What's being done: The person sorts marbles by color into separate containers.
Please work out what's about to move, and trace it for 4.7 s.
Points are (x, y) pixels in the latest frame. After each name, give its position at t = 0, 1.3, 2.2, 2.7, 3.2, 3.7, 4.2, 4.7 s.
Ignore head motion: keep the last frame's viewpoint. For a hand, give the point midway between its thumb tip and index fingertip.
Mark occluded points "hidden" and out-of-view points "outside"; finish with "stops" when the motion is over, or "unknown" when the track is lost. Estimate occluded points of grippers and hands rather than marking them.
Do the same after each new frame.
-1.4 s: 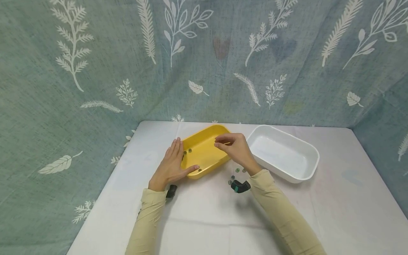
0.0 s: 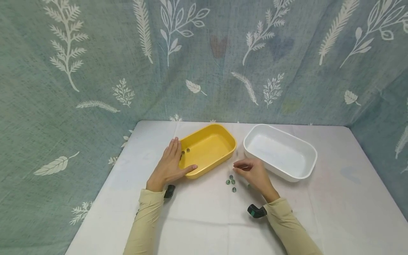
green glass marble: (231, 177) (231, 177) (230, 177) (231, 175) (231, 173) (231, 168) (228, 159) (223, 150)
right hand: (226, 167) (223, 175) (222, 176) (223, 174) (223, 171) (223, 167) (221, 158) (215, 150)

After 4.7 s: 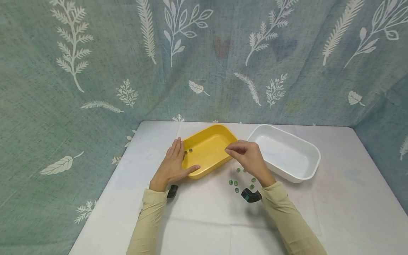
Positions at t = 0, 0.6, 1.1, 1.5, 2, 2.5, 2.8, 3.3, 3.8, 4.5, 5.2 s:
green glass marble: (226, 150) (220, 145) (216, 143) (212, 140) (207, 139) (204, 140) (203, 143) (202, 145) (202, 146) (187, 153) (187, 153)
right hand: (218, 150) (212, 145) (208, 143) (204, 140) (200, 138) (196, 139) (195, 142) (194, 144) (194, 145) (195, 145) (213, 141)

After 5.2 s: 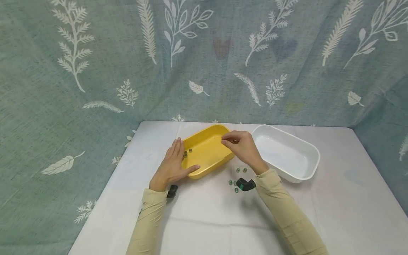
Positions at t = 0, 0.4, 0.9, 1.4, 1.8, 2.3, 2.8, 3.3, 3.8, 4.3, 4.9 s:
green glass marble: (230, 183) (230, 183) (230, 183) (230, 183) (230, 183) (230, 183) (232, 183) (232, 182) (232, 182) (233, 181) (236, 172)
right hand: (213, 141) (231, 137) (259, 133) (286, 135) (298, 139) (298, 144) (299, 148) (298, 148) unknown

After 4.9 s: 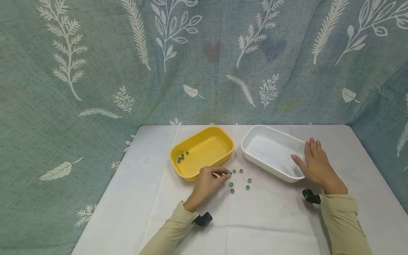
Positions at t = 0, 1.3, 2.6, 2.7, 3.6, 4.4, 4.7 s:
green glass marble: (230, 173) (244, 148) (256, 143) (256, 143) (296, 173) stops
left hand: (222, 174) (237, 149) (247, 141) (247, 142) (247, 143) (241, 142) (235, 149)

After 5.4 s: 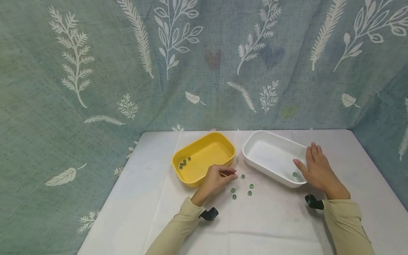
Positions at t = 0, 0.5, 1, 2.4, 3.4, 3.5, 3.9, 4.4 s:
green glass marble: (233, 191) (233, 191) (233, 190) (233, 182) (241, 170) (242, 169) (244, 164) (246, 157)
left hand: (229, 174) (226, 184) (227, 188) (226, 181) (233, 169) (234, 167) (236, 163) (239, 157)

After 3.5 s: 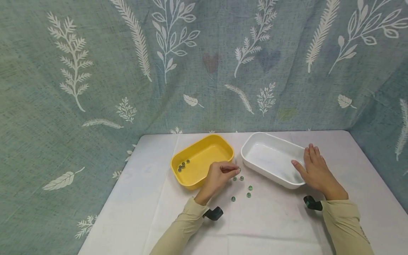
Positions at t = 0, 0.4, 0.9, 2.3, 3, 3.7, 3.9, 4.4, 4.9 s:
green glass marble: (240, 170) (241, 165) (243, 159) (253, 147) (256, 150) (256, 155) (269, 171) stops
left hand: (232, 169) (234, 165) (237, 159) (248, 146) (250, 148) (249, 150) (249, 150) (247, 148) (239, 149)

